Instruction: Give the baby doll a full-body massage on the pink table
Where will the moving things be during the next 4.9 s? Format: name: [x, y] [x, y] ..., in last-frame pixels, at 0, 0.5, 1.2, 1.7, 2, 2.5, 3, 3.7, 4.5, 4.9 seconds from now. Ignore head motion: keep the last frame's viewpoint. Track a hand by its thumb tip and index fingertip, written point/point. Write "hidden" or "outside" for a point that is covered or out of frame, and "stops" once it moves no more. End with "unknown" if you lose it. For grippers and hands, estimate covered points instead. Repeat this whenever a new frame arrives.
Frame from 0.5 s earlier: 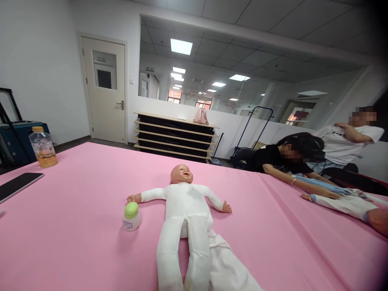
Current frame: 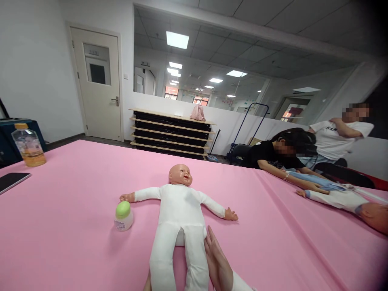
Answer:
small lotion jar with green cap: [124, 216] [124, 216] [124, 216] [124, 216] [124, 216] [124, 216] [124, 216] [132, 213] [139, 216] [122, 227]
right hand: [213, 234]/[206, 222] [198, 279]/[204, 237] [202, 257]/[200, 234] [203, 257]/[200, 233] unknown

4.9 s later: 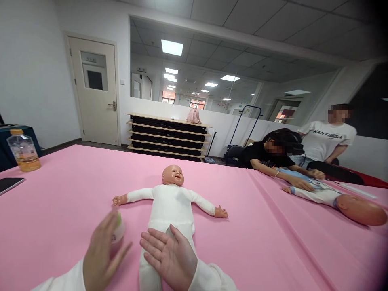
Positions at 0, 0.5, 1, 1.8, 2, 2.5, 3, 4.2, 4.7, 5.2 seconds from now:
left hand: [129, 241]/[122, 216] [190, 288]/[198, 249] [201, 267]/[205, 220] [174, 170]/[171, 164] [173, 172]/[170, 164] [169, 170]/[171, 165] [169, 170]/[172, 165] [173, 170]/[171, 165] [173, 171]/[171, 165] [170, 169]/[171, 165]

